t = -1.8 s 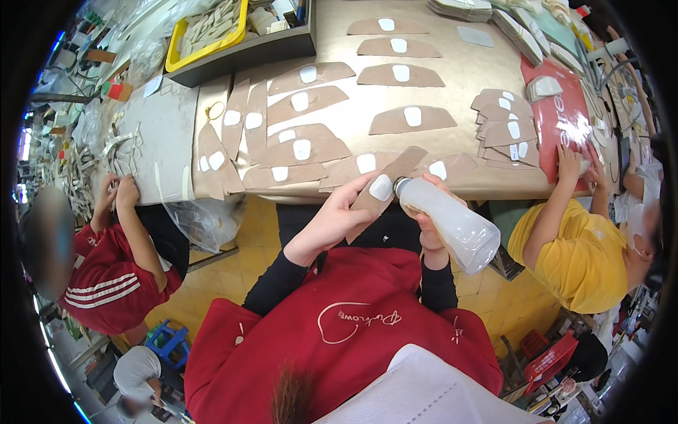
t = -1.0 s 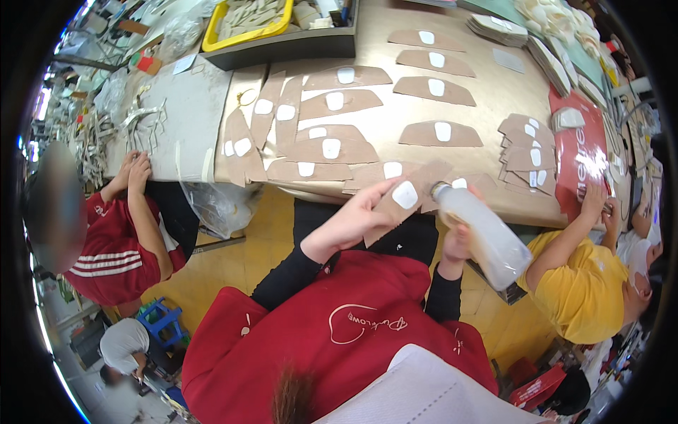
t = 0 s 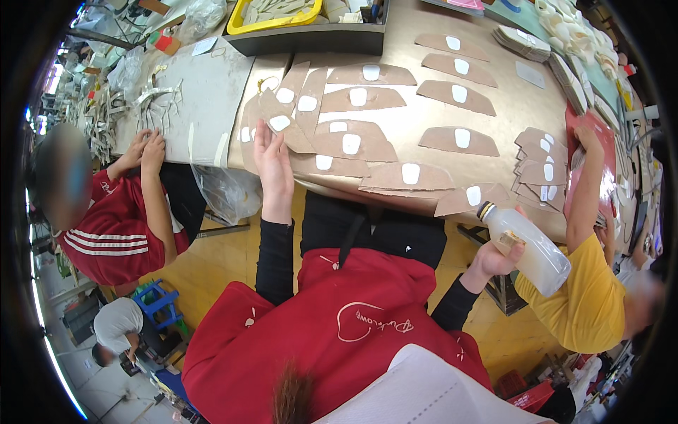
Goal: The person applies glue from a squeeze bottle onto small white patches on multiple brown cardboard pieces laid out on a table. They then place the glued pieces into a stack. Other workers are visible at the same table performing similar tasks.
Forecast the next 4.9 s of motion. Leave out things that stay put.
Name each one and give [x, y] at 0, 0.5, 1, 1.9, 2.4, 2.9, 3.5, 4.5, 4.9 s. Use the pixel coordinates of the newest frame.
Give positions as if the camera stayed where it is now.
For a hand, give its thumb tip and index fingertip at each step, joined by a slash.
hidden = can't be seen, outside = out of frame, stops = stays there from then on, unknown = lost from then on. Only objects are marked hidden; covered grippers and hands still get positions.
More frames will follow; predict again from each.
translucent glue squeeze bottle: [527, 247] [522, 247] [507, 250] [475, 251] [474, 243] [467, 249] [482, 246] [503, 239] [520, 233]
brown piece with white patch: [410, 175] [410, 175] [410, 175] [427, 198] [429, 204] [428, 200] [429, 205] [422, 191] [411, 175]
left hand: [280, 135]/[261, 119] [383, 175]/[391, 155] [399, 183]/[403, 166] [420, 221]/[427, 184] [419, 230]/[434, 192] [414, 226]/[430, 189] [417, 228]/[432, 193] [416, 221]/[427, 181] [397, 199]/[405, 159]
right hand: [521, 245]/[530, 214] [514, 247]/[523, 215] [495, 247]/[505, 214] [438, 249]/[472, 215] [441, 233]/[460, 200] [432, 233]/[456, 207] [439, 226]/[473, 201] [486, 238]/[499, 204] [510, 227]/[519, 203]

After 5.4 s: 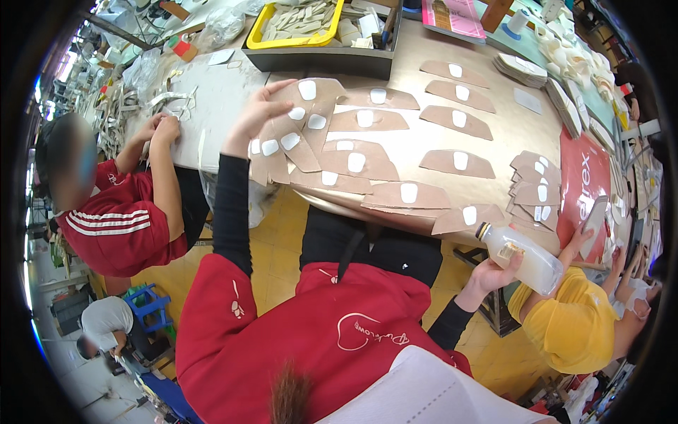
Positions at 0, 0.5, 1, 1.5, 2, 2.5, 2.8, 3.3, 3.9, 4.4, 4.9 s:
translucent glue squeeze bottle: [522, 258] [517, 256] [497, 252] [490, 241] [483, 241] [495, 252] [491, 246] [484, 242] [505, 258] [475, 250] [481, 254]
brown piece with white patch: [409, 193] [409, 193] [409, 193] [409, 193] [409, 193] [409, 193] [409, 196] [411, 196] [408, 180] [443, 198] [446, 209]
left hand: [291, 104]/[292, 81] [380, 167]/[390, 141] [326, 202]/[318, 189] [352, 201]/[345, 187] [384, 228]/[387, 213] [400, 202]/[408, 178] [398, 203]/[404, 183] [399, 201]/[404, 189] [404, 191]/[405, 180] [430, 234]/[441, 191] [431, 240]/[443, 199]
right hand: [521, 253]/[526, 236] [513, 252]/[519, 235] [488, 248]/[497, 227] [475, 237]/[485, 218] [468, 239]/[475, 214] [483, 251]/[486, 223] [480, 246]/[482, 220] [472, 244]/[472, 215] [498, 261]/[501, 229] [442, 237]/[465, 205] [444, 235]/[468, 209]

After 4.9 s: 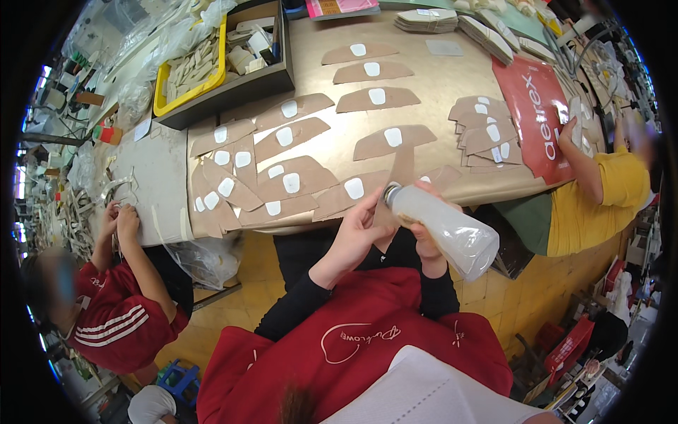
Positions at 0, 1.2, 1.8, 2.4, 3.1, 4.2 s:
translucent glue squeeze bottle: [445, 227] [450, 216] [438, 222] [435, 217] [510, 211] [507, 217]
brown piece with white patch: [393, 195] [388, 202] [383, 205] [377, 200] [286, 156] [298, 149]
left hand: [392, 230]/[389, 184] [379, 236]/[388, 190] [376, 236]/[383, 194] [375, 231]/[378, 193] [287, 183]/[282, 146] [281, 157]/[279, 135]
right hand: [399, 223]/[415, 187] [412, 215]/[415, 184] [399, 214]/[408, 185] [397, 215]/[405, 187] [510, 210]/[506, 185] [503, 217]/[500, 189]

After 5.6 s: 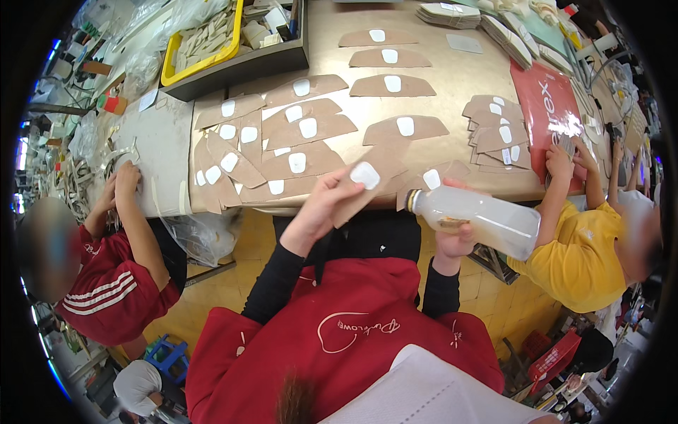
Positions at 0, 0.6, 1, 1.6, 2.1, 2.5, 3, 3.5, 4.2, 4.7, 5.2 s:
translucent glue squeeze bottle: [477, 218] [444, 224] [436, 232] [449, 225] [449, 238] [432, 230] [520, 218] [511, 221] [496, 223] [471, 230] [438, 238]
brown piece with white patch: [366, 178] [385, 199] [385, 201] [380, 202] [385, 194] [382, 201] [331, 151] [303, 90] [299, 95] stops
brown piece with white patch: hidden [360, 174] [360, 174] [360, 174] [360, 174] [360, 174] [360, 174] [360, 174] [360, 174] [367, 177] [388, 202]
left hand: [362, 185]/[370, 169] [378, 223]/[387, 182] [377, 228]/[388, 184] [377, 231]/[391, 188] [385, 224]/[394, 186] [382, 231]/[394, 192] [319, 171]/[322, 139] [281, 101]/[292, 75] [366, 178]/[363, 156] [373, 173]/[375, 163] [388, 231]/[404, 192]
right hand: [462, 229]/[468, 186] [402, 223]/[420, 184] [393, 222]/[409, 188] [406, 217]/[430, 179] [408, 236]/[428, 195] [392, 223]/[406, 190] [514, 207]/[526, 199] [506, 212]/[521, 203] [485, 215]/[499, 196] [454, 237]/[462, 197] [409, 247]/[417, 201]

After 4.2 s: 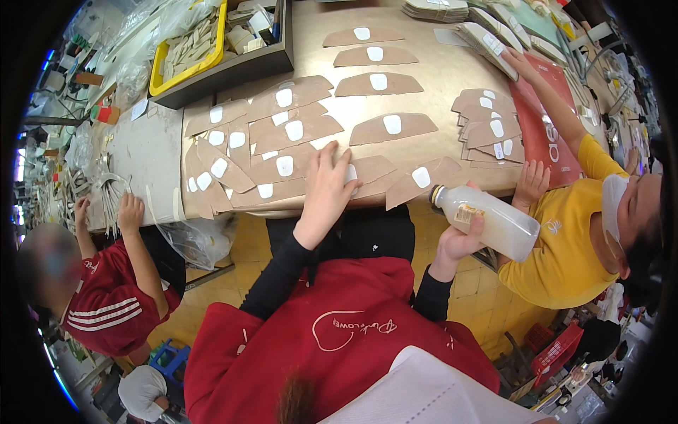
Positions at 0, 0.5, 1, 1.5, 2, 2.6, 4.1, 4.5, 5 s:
translucent glue squeeze bottle: [488, 220] [461, 229] [427, 238] [434, 224] [423, 228] [429, 227] [490, 218] [487, 216] [481, 216]
brown piece with white patch: [349, 174] [355, 178] [377, 202] [375, 214] [367, 208] [367, 212] [279, 141] [294, 153] [294, 152]
left hand: [356, 178]/[352, 156] [360, 174]/[363, 163] [378, 232]/[393, 191] [370, 242]/[391, 207] [364, 238]/[384, 197] [364, 243]/[384, 201] [263, 148]/[269, 132] [275, 151]/[278, 137] [333, 189]/[331, 171]
right hand: [477, 213]/[491, 192] [443, 236]/[452, 195] [397, 248]/[405, 200] [396, 228]/[400, 194] [387, 231]/[390, 199] [388, 230]/[401, 199] [491, 222]/[486, 189] [489, 222]/[483, 188] [482, 223]/[476, 187]

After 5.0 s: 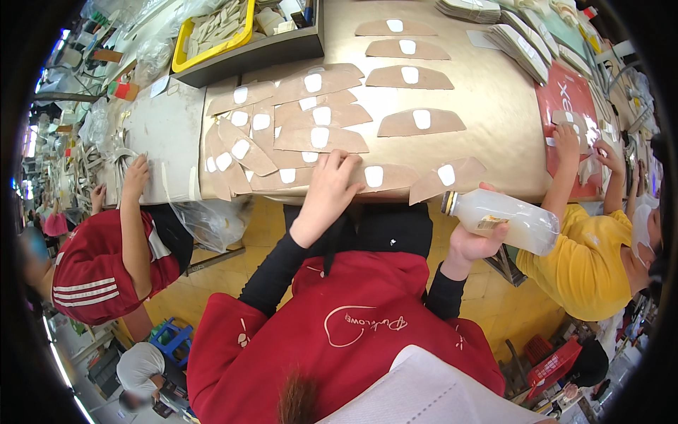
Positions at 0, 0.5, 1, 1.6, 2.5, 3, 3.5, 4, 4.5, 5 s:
translucent glue squeeze bottle: [503, 219] [479, 229] [463, 230] [466, 220] [482, 224] [534, 237] [570, 116] [495, 22] [496, 20] [491, 23]
brown piece with white patch: [374, 177] [387, 191] [407, 193] [403, 193] [401, 203] [361, 172] stops
left hand: [357, 180]/[356, 161] [384, 203]/[373, 198] [399, 227]/[408, 181] [392, 224]/[403, 179] [390, 232]/[403, 188] [337, 189]/[334, 163] [328, 231]/[320, 238] [323, 227]/[317, 234] stops
right hand: [505, 227]/[500, 190] [464, 232]/[474, 194] [429, 223]/[437, 181] [431, 223]/[428, 184] [481, 222]/[480, 179] [536, 237]/[538, 208] [549, 93]/[556, 90] [481, 19]/[495, 23] [479, 19]/[498, 24] [470, 121]/[476, 107]

